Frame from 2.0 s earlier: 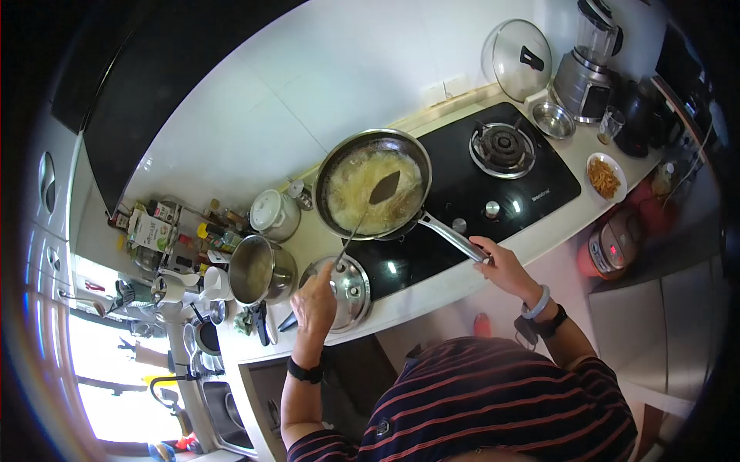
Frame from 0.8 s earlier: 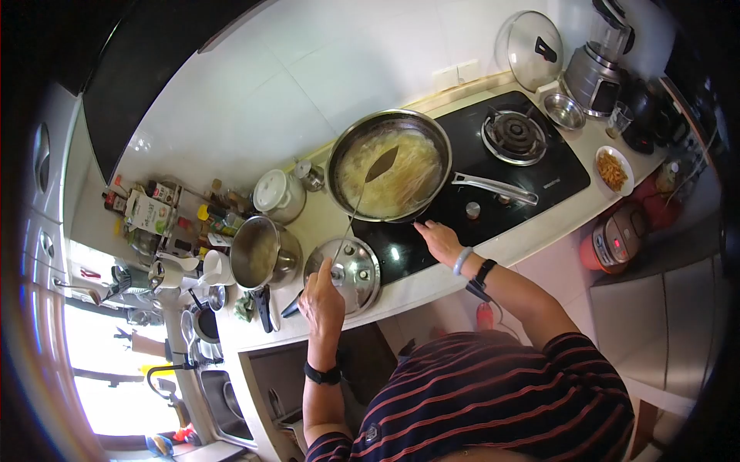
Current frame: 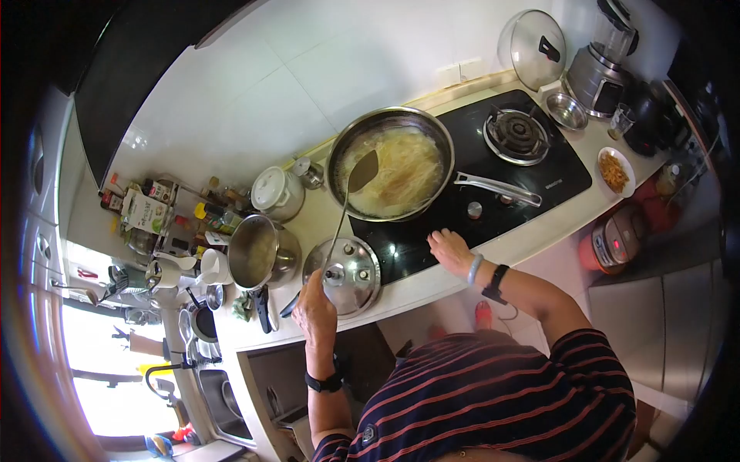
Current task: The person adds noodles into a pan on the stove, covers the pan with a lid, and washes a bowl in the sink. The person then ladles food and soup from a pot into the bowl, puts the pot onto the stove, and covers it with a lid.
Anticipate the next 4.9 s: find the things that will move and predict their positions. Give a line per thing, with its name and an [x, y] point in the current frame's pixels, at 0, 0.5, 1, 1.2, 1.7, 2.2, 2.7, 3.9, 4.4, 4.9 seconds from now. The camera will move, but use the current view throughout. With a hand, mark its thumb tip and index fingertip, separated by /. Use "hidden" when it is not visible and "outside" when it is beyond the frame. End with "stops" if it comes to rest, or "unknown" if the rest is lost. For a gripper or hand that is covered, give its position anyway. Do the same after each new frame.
metal spatula: [345, 210] [345, 206] [346, 205] [358, 204] [378, 195] [375, 198] [383, 199] [327, 192] [369, 195] [369, 185]
left hand: [319, 284]/[320, 267] [320, 276]/[318, 261] [318, 270]/[319, 257] [328, 264]/[329, 253] [344, 255]/[346, 247] [351, 250]/[353, 242] [351, 256]/[354, 247] [304, 230]/[302, 227] [340, 235]/[344, 231] [342, 233]/[344, 226]
right hand: [434, 247]/[432, 236] [451, 264]/[452, 264] [418, 182]/[415, 176] [435, 182]/[436, 180] [525, 204]/[528, 194] [534, 206]/[536, 182] [532, 201]/[530, 182] [531, 204]/[530, 186] unknown

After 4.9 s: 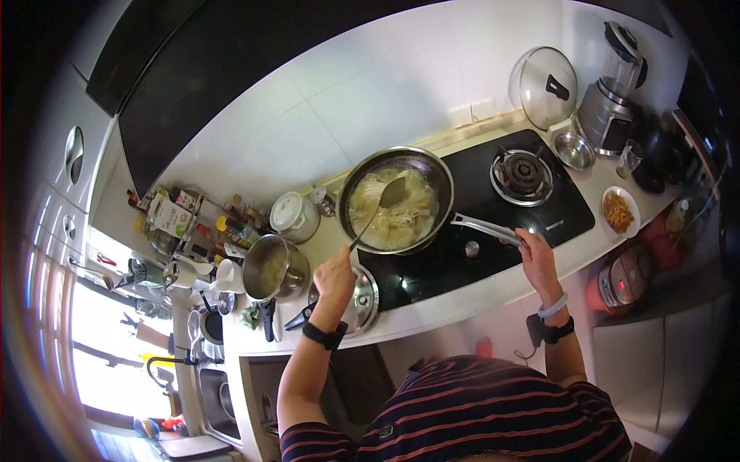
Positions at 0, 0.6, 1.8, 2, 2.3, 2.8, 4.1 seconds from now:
metal spatula: [371, 219] [377, 232] [370, 219] [361, 226] [367, 229] [378, 221] [362, 201]
left hand: [344, 261]/[346, 254] [338, 275]/[344, 265] [341, 258]/[342, 251] [329, 265]/[331, 257] [338, 267]/[341, 257] [353, 261]/[355, 251] [329, 231]/[332, 228]

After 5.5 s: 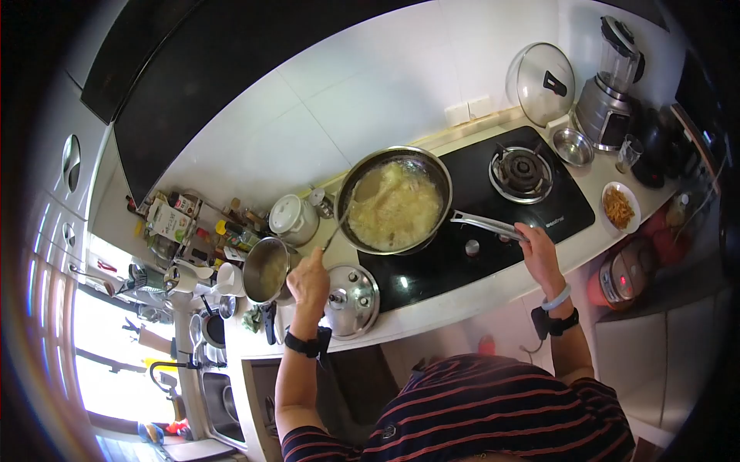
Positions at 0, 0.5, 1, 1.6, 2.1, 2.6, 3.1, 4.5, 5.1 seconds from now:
metal spatula: [345, 216] [361, 232] [372, 232] [358, 243] [369, 233] [347, 224] [346, 222] [366, 216] [332, 221]
left hand: [318, 260]/[321, 250] [328, 268]/[328, 260] [342, 273]/[345, 263] [308, 280]/[315, 269] [326, 273]/[331, 266] [319, 268]/[322, 260] [319, 263]/[322, 258] [341, 253]/[344, 244] [316, 292]/[311, 280]

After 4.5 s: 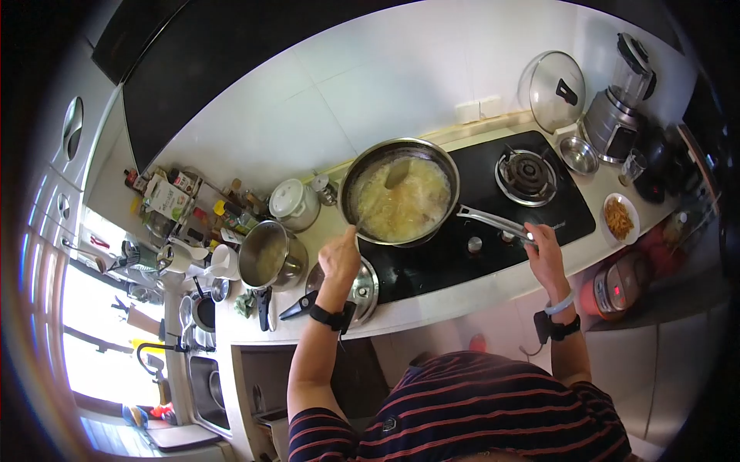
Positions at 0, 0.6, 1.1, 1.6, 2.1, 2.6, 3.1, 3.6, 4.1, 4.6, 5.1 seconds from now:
metal spatula: [372, 204] [336, 208] [339, 257] [352, 252] [368, 251] stops
left hand: [345, 241]/[349, 231] [317, 278]/[314, 266] [353, 290]/[353, 290] [384, 272]/[378, 271] [361, 301]/[358, 294] [300, 310]/[296, 298] [294, 314]/[290, 302] [299, 318]/[288, 301] [305, 337]/[299, 325] [323, 359]/[317, 347] [334, 355]/[329, 343]
right hand: [532, 243]/[530, 223] [532, 252]/[530, 236] [537, 255]/[536, 239] [548, 265]/[548, 248] [536, 266]/[534, 250] [511, 272]/[508, 256] [518, 237]/[521, 220] [508, 255]/[516, 245] [476, 260]/[487, 250] [467, 242]/[483, 234] [470, 247]/[478, 234]

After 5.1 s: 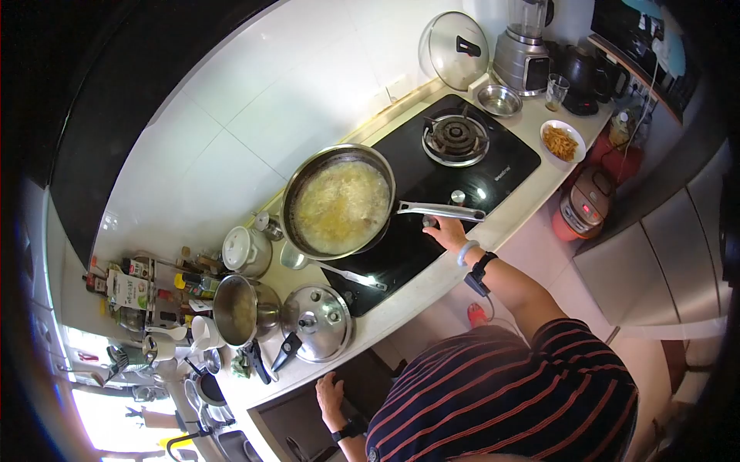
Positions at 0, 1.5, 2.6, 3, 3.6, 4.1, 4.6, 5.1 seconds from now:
glass lid with black handle: [458, 51] [458, 51] [458, 51] [458, 48] [455, 45] [372, 137] [334, 200] [335, 203]
left hand: [342, 380]/[333, 371] [328, 383]/[320, 375] [313, 370]/[303, 361] [357, 374]/[344, 369] [387, 388]/[374, 386] [391, 383]/[378, 380] [424, 407]/[411, 406] [426, 405]/[414, 404]
right hand: [425, 227]/[427, 211] [424, 227]/[427, 211] [505, 99]/[496, 103] [459, 48]/[459, 47] [473, 54]/[476, 54] [409, 105]/[390, 91] [345, 169]/[327, 163] [343, 181]/[322, 167]

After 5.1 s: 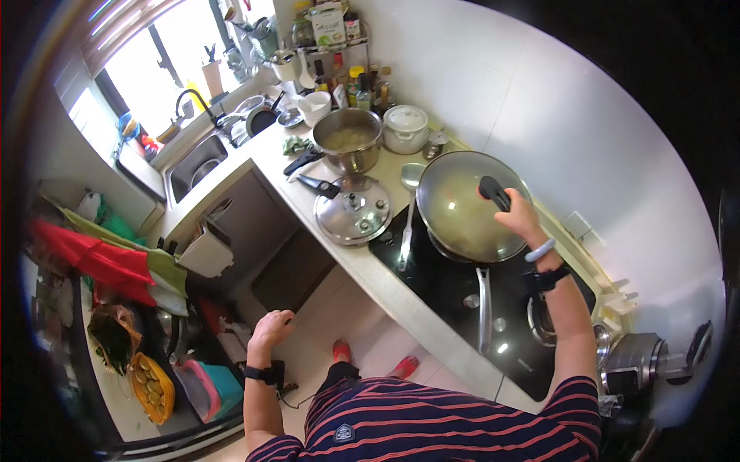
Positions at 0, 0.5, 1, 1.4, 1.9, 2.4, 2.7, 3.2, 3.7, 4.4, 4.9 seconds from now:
left hand: [290, 325]/[290, 314] [253, 285]/[256, 274] [235, 239]/[242, 225] [207, 185]/[213, 170] [165, 151]/[167, 150] [157, 135]/[159, 138] [158, 139]/[159, 142] [155, 132]/[156, 133] stops
right hand: [499, 211]/[506, 187] [431, 409]/[435, 369] [294, 263]/[290, 257] [292, 193]/[293, 191] [289, 175]/[294, 171] [310, 174]/[320, 178] [321, 183]/[330, 186] [320, 183]/[330, 186] [319, 183]/[327, 186] [314, 181]/[319, 182] [313, 180]/[320, 181]

